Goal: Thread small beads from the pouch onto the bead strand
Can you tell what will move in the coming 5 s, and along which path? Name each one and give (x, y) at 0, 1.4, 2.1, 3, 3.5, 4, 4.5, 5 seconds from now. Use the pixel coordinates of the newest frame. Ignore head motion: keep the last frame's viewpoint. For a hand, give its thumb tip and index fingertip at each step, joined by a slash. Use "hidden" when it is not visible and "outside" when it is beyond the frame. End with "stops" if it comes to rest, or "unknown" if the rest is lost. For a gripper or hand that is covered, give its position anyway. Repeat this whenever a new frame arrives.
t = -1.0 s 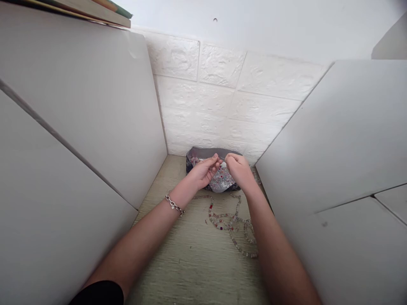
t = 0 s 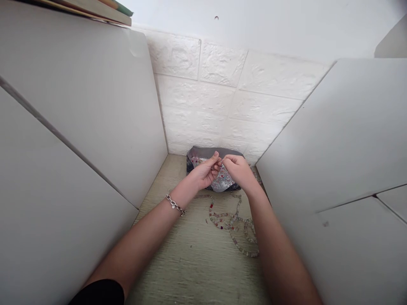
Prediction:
left hand: (219, 152)/(218, 161) (219, 154)/(218, 162) (221, 155)/(216, 163) (213, 154)/(216, 158) (216, 160)/(218, 159) (218, 155)/(221, 160) (220, 156)/(223, 163) (223, 158)/(224, 167)
right hand: (225, 161)/(228, 168) (219, 162)/(222, 170) (215, 162)/(219, 166) (219, 162)/(221, 165) (226, 155)/(229, 163) (225, 159)/(226, 165) (228, 156)/(234, 164) (227, 161)/(232, 166)

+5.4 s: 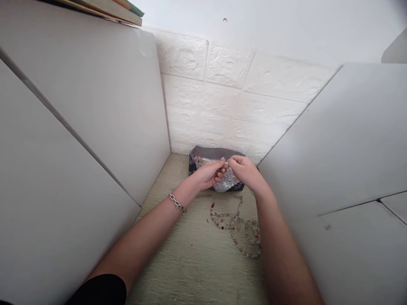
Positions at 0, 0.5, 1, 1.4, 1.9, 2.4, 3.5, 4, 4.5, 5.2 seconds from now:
left hand: (227, 158)/(225, 168) (229, 163)/(226, 168) (226, 162)/(225, 166) (228, 161)/(222, 169) (221, 153)/(221, 163) (214, 160)/(216, 152) (221, 156)/(224, 157) (223, 158)/(225, 161) stops
right hand: (229, 162)/(233, 168) (229, 164)/(232, 170) (226, 162)/(231, 171) (222, 162)/(226, 170) (223, 164)/(223, 172) (297, 135)/(279, 134) (233, 159)/(229, 159) (229, 162)/(224, 164) (232, 162)/(229, 169) (234, 157)/(229, 156)

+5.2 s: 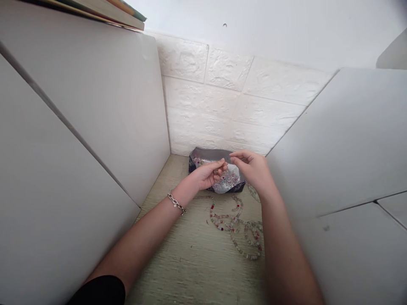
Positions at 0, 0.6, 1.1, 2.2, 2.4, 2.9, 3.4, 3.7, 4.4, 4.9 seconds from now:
right hand: (233, 159)/(229, 158) (235, 156)/(232, 149) (233, 157)/(230, 151) (232, 159)/(228, 152) (232, 160)/(227, 154) (229, 163)/(224, 162) (231, 162)/(226, 164) (232, 161)/(229, 164) (233, 161)/(231, 164) (230, 162)/(227, 165)

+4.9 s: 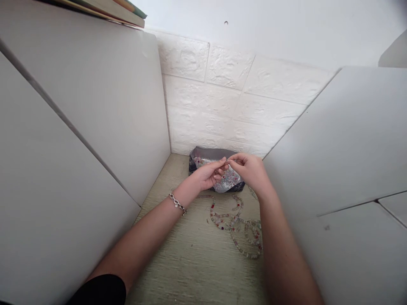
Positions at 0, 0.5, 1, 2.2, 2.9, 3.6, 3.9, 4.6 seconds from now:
left hand: (226, 159)/(227, 164) (224, 157)/(224, 165) (219, 167)/(224, 157) (223, 161)/(226, 161) (224, 159)/(225, 162) (224, 159)/(226, 162) (224, 158)/(224, 163) (220, 159)/(223, 159)

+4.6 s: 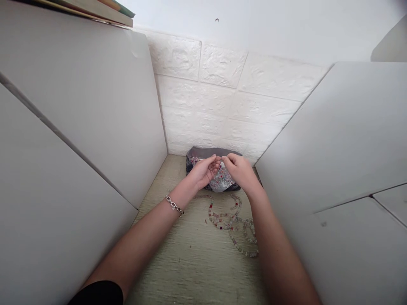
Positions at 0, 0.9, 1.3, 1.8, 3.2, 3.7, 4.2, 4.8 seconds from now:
left hand: (216, 159)/(219, 158) (221, 160)/(224, 160) (221, 161)/(224, 162) (221, 159)/(222, 162) (219, 164)/(226, 160) (220, 160)/(223, 161) stops
right hand: (225, 157)/(228, 168) (227, 158)/(221, 160) (229, 161)/(227, 164) (226, 162)/(226, 166) (228, 160)/(226, 165) (230, 161)/(233, 168) stops

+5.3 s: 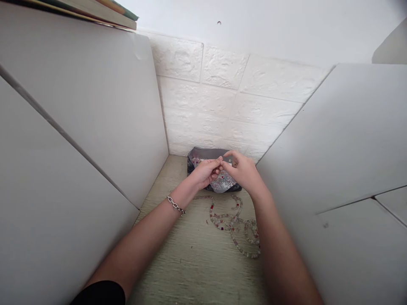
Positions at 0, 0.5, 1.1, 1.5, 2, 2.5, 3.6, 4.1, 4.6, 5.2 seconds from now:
right hand: (224, 163)/(223, 161) (228, 160)/(229, 170) (224, 157)/(227, 164) (229, 157)/(229, 162) (232, 159)/(229, 162) (232, 160)/(228, 164) (232, 160)/(228, 164) (231, 160)/(228, 164) (229, 161)/(224, 166) (223, 163)/(224, 169)

